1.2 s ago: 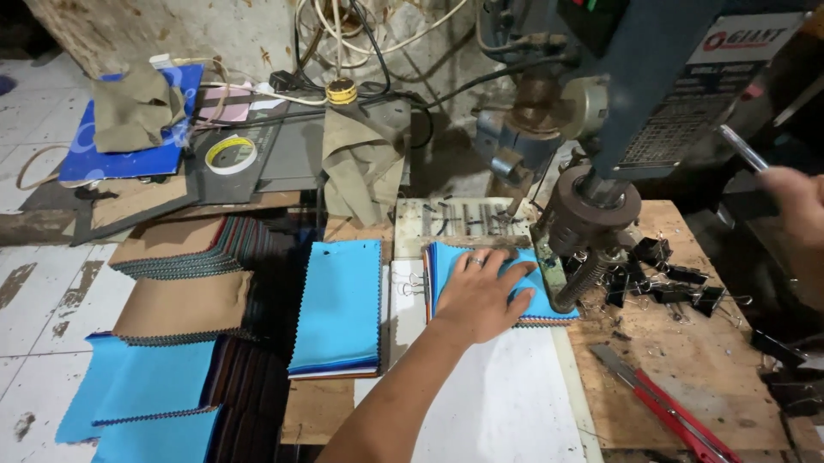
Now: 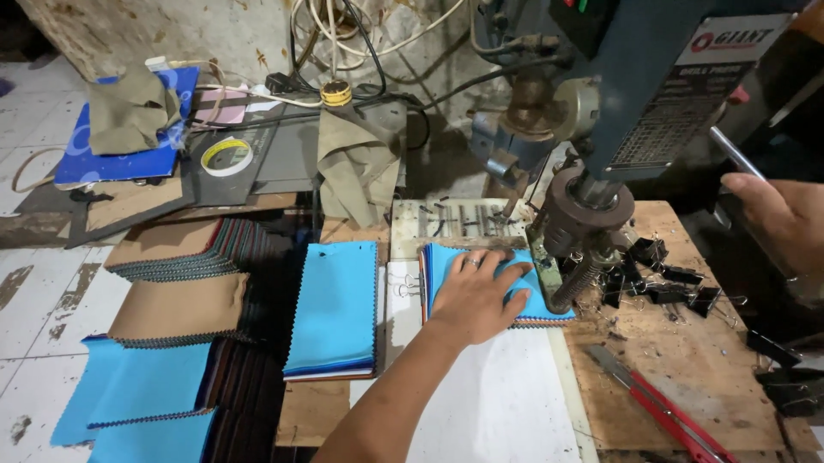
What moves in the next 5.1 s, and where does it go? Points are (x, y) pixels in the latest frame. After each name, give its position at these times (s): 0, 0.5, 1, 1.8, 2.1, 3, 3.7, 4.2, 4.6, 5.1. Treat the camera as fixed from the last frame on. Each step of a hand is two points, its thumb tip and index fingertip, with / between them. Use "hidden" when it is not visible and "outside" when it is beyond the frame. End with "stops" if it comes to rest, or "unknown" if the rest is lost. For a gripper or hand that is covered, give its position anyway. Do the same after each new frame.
metal drill press feed lever: (740, 158) (736, 145) (726, 151) (725, 152) (725, 151) (723, 153) (721, 155) (719, 157) (718, 159) (724, 169)
right hand: (726, 177)/(755, 236) (746, 151)/(742, 214) (738, 162)/(740, 215) (738, 168)/(742, 220) (738, 165)/(739, 217) (737, 165)/(738, 218) (732, 167)/(732, 219) (728, 174)/(720, 212) (726, 172)/(725, 217) (711, 186)/(717, 214)

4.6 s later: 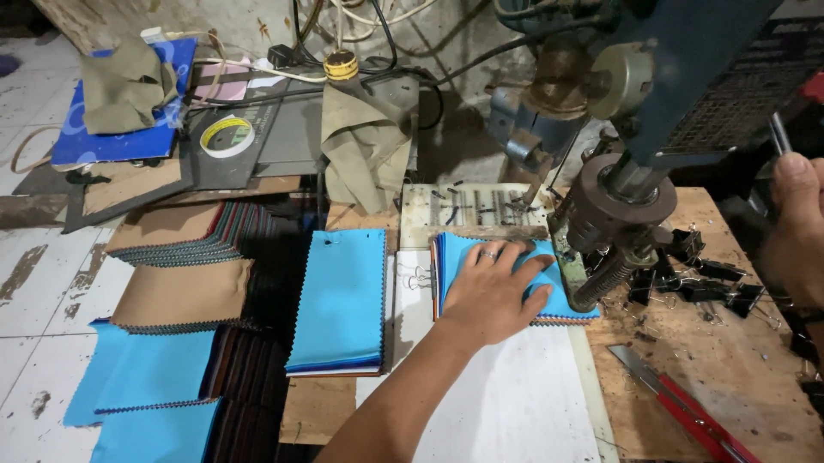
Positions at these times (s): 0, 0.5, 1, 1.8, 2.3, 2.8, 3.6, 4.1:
metal drill press feed lever: (781, 139) (785, 151) (783, 152) (782, 154) (782, 157) (783, 158) (777, 162) (776, 162)
right hand: (791, 154)/(785, 207) (767, 170)/(772, 202) (758, 167)/(762, 207) (756, 170)/(759, 204) (752, 172)/(758, 200) (750, 171)/(770, 206) (751, 166)/(762, 212) (751, 166)/(765, 211)

